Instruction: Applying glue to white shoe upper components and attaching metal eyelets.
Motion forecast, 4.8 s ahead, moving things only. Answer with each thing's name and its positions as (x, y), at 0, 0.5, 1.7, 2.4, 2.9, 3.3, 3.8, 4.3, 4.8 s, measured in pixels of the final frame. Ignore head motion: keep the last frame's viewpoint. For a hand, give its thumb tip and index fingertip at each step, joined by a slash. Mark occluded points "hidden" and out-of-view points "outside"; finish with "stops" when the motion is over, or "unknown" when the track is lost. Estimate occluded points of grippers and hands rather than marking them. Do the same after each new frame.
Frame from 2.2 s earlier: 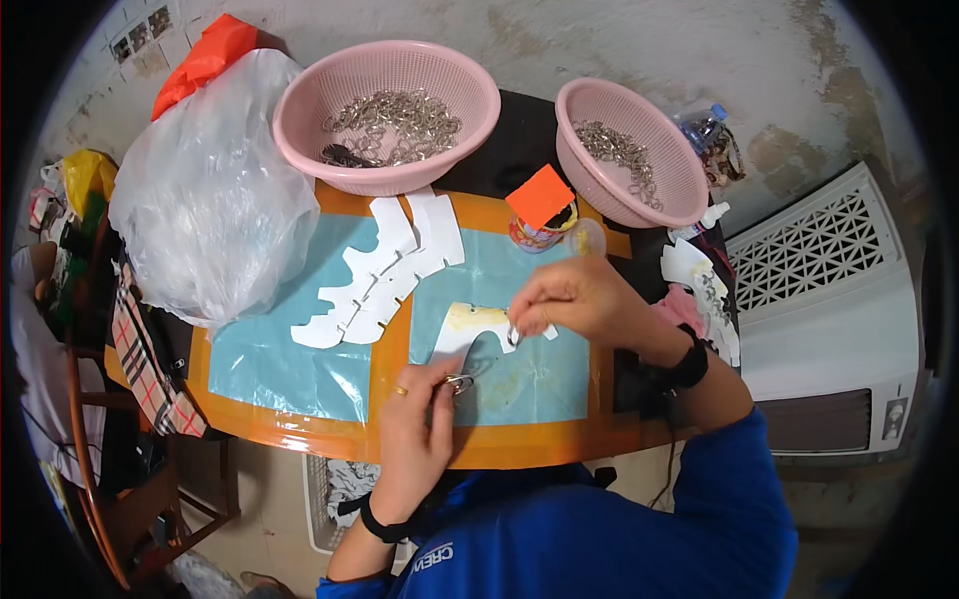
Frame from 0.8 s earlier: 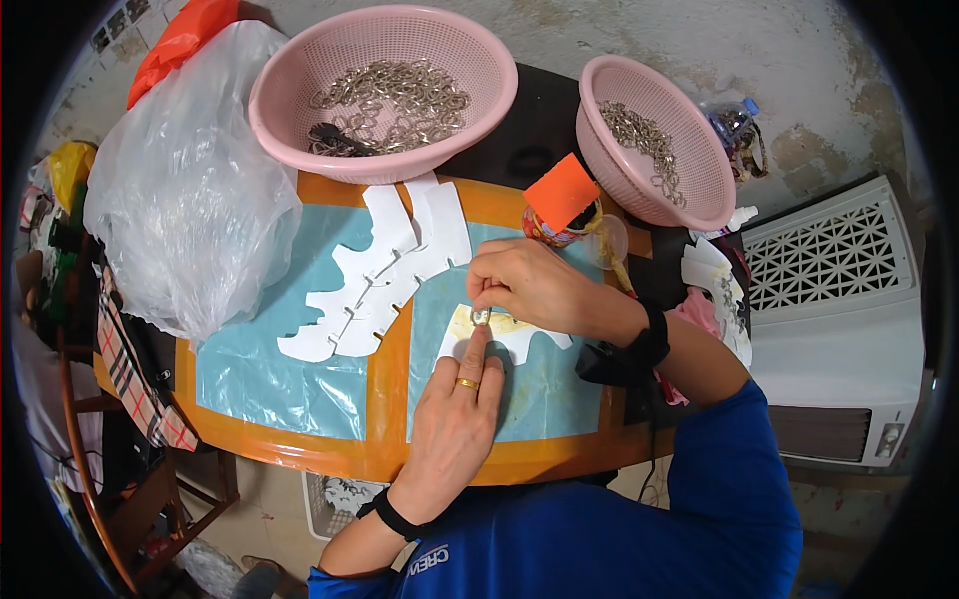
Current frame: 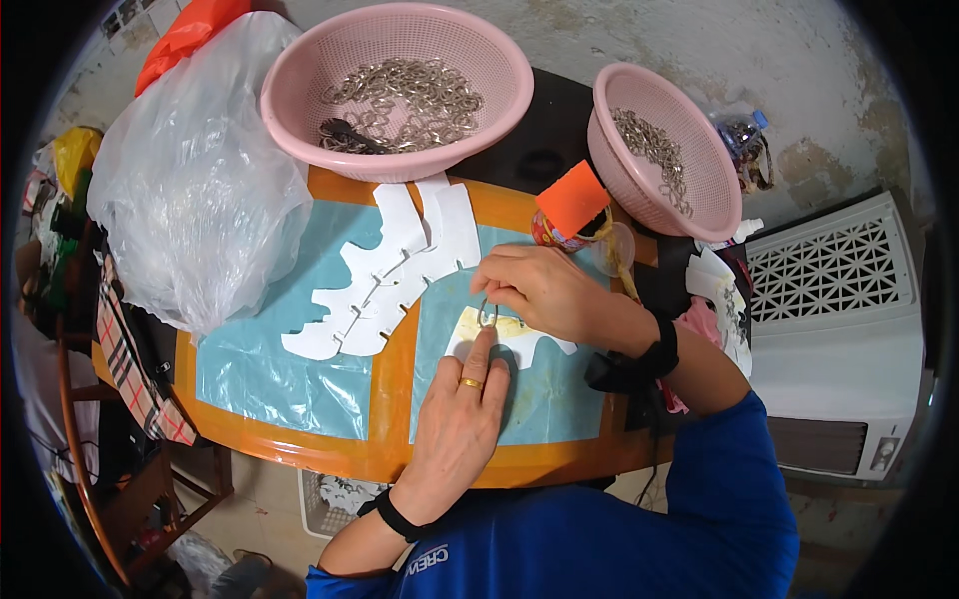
silver oval metal eyelet: hidden hidden hidden hidden (487, 369) (485, 372) (532, 320) (521, 319) (519, 318)
left hand: (480, 396)/(497, 361) (477, 397)/(498, 360) (473, 390)/(496, 361) (469, 396)/(495, 359) (477, 378)/(487, 342) (480, 380)/(476, 350) (512, 404)/(530, 383) (519, 401)/(528, 353) (520, 399)/(526, 355)
right hand: (495, 296)/(487, 291) (501, 301)/(472, 283) (510, 317)/(461, 287) (510, 311)/(463, 279) (505, 313)/(467, 287) (511, 366)/(499, 345) (534, 311)/(535, 309) (523, 311)/(523, 311) (518, 306)/(516, 307)

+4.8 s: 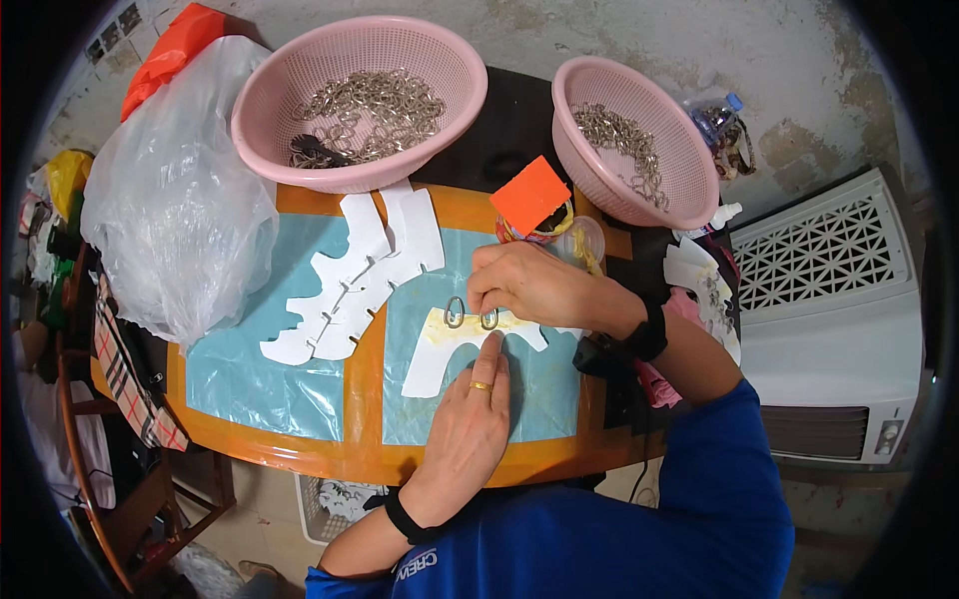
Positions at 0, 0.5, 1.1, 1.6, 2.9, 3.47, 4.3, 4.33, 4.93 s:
left hand: (493, 399)/(497, 354) (492, 395)/(496, 352) (489, 395)/(495, 354) (488, 393)/(493, 352) (485, 374)/(480, 337) (493, 367)/(473, 326) (386, 152)/(403, 136) (383, 151)/(400, 136) (356, 95)/(353, 91)
right hand: (486, 306)/(485, 307) (485, 304)/(483, 304) (492, 303)/(493, 295) (493, 303)/(497, 301) (498, 303)/(478, 292) (494, 376)/(481, 339) (662, 166)/(680, 181) (663, 168)/(679, 183) (612, 241)/(629, 248)

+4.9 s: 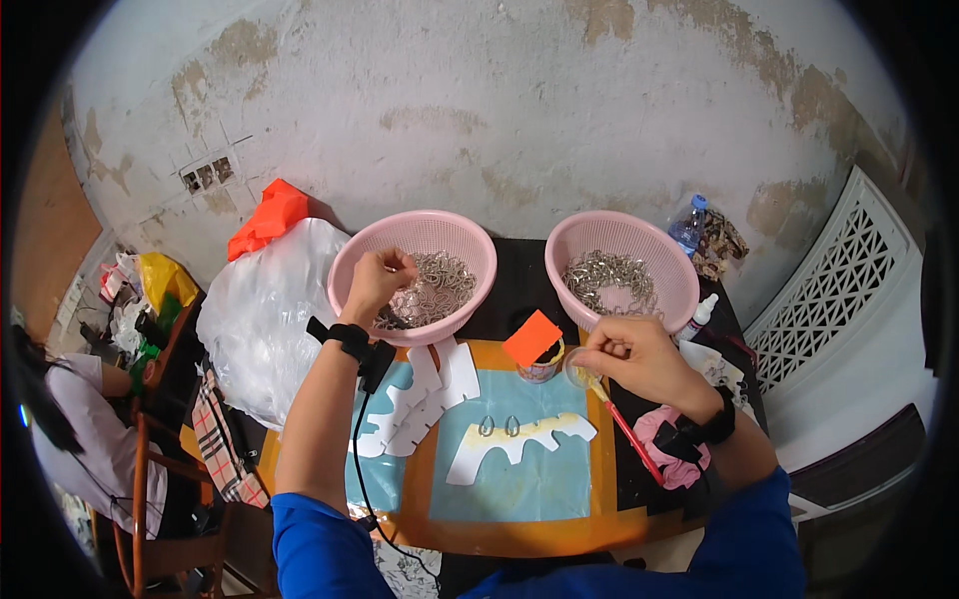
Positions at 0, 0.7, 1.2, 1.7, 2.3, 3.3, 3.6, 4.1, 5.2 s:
silver oval metal eyelet: (574, 374) (503, 360) (538, 416) stops
silver oval metal eyelet: hidden (457, 379) hidden hidden hidden hidden hidden hidden (546, 464)
left hand: (414, 273)/(412, 270) (467, 373)/(474, 361) (531, 491)/(556, 451) (533, 489)/(553, 446) (532, 486)/(550, 449) (533, 487)/(549, 447) (533, 486)/(549, 446) (534, 479)/(554, 444) (548, 452)/(537, 437)
right hand: (580, 357)/(596, 359) (518, 369)/(495, 346) (538, 410)/(539, 405) (537, 419)/(538, 415) (535, 419)/(537, 414) (540, 409)/(528, 392) (540, 409)/(528, 392) (541, 408)/(530, 392) (549, 451)/(547, 432)

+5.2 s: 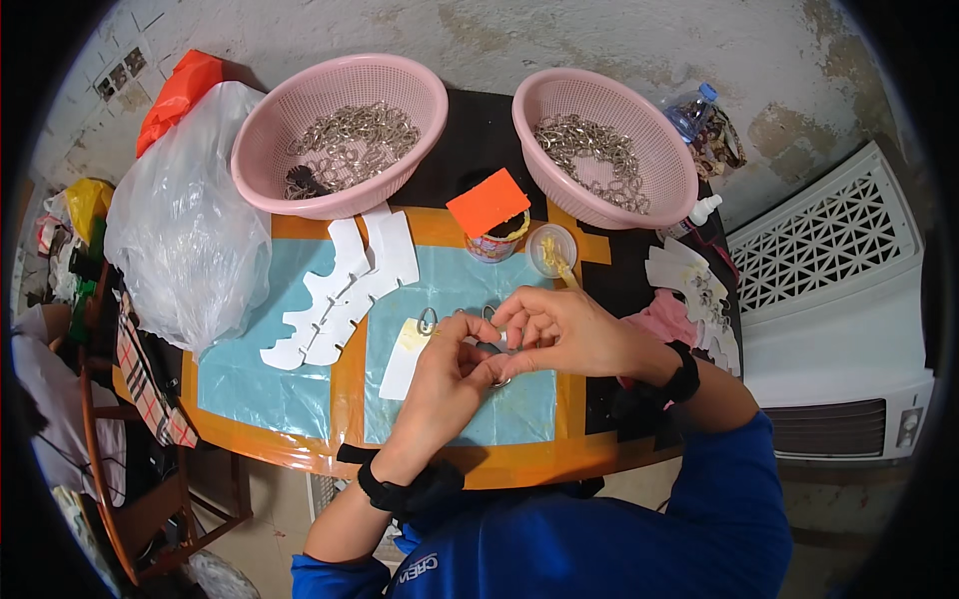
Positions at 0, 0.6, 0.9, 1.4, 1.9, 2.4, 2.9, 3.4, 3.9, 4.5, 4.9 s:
silver oval metal eyelet: (502, 376) (543, 316) (521, 312) stops
left hand: (504, 359)/(491, 340) (532, 396)/(529, 378) (521, 400)/(546, 354) (521, 398)/(538, 344) (523, 388)/(530, 345) (524, 389)/(532, 345) (524, 387)/(530, 353) (521, 390)/(536, 347) (526, 368)/(534, 331) (532, 358)/(526, 322) (457, 344)/(452, 299)
right hand: (506, 362)/(504, 335) (551, 312)/(544, 308) (523, 306)/(517, 302) (517, 307)/(513, 304) (518, 304)/(514, 295) (535, 311)/(520, 304) (537, 307)/(515, 302) (526, 302)/(508, 283) (525, 295)/(510, 279) stops

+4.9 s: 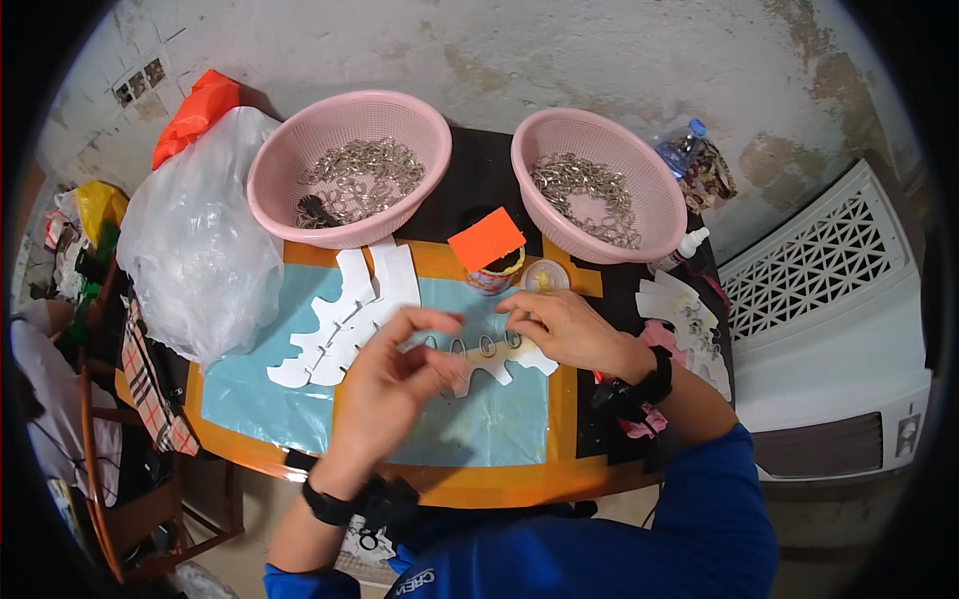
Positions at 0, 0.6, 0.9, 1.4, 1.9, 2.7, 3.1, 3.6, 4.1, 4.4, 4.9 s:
red-handled glue brush: hidden hidden hidden hidden hidden (595, 370) (594, 365) (626, 349) (650, 367) (668, 352) (664, 344)
small clear plastic cup: (544, 280) (544, 280) (544, 280) (544, 280) (544, 280) (544, 280) (544, 280) (544, 299) (552, 313) (564, 301) (559, 316)
left hand: (456, 368)/(452, 327) (323, 179)/(327, 162) (470, 377)/(488, 349) (484, 362)/(507, 336) (485, 358)/(509, 336) (488, 347)/(506, 335) (489, 345)/(496, 324) (535, 355)/(531, 287) (558, 348)/(534, 283) (560, 344)/(534, 263) (559, 349)/(548, 266)
right hand: (519, 325)/(504, 310) (514, 325)/(503, 316) (521, 319)/(508, 310) (523, 317)/(505, 301) (525, 316)/(505, 295) (576, 328)/(561, 323) (610, 384)/(592, 378) (630, 380)/(623, 365) (649, 387)/(645, 378) (662, 371)/(662, 361) (661, 355)/(661, 345)

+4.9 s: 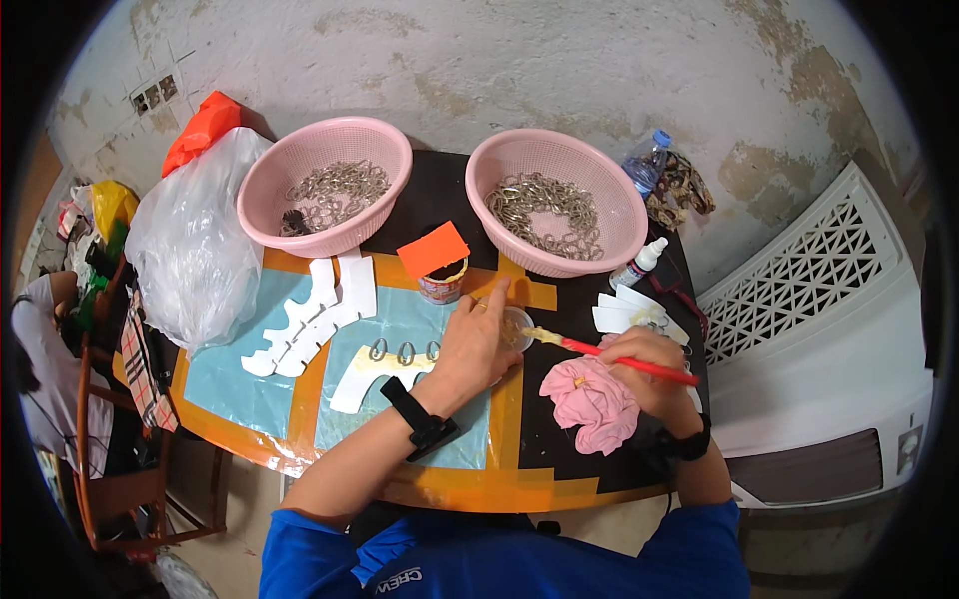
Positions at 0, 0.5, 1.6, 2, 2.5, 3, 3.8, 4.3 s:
red-handled glue brush: (605, 353) (568, 261) (504, 237) (523, 234) (546, 234) (578, 201) (486, 331) (465, 347)
left hand: (514, 362)/(504, 280) (530, 373)/(515, 298) (368, 438)/(373, 419) (360, 397)/(363, 345) (392, 308)/(428, 254) (386, 297)/(429, 259) (348, 307)/(379, 286) (401, 436)/(399, 396)
right hand: (609, 367)/(608, 357) (567, 262)/(572, 257) (508, 234)/(512, 238) (531, 223)/(534, 227) (560, 215)/(562, 227) (645, 175)/(622, 202) (513, 313)/(517, 324) (493, 337)/(498, 339)

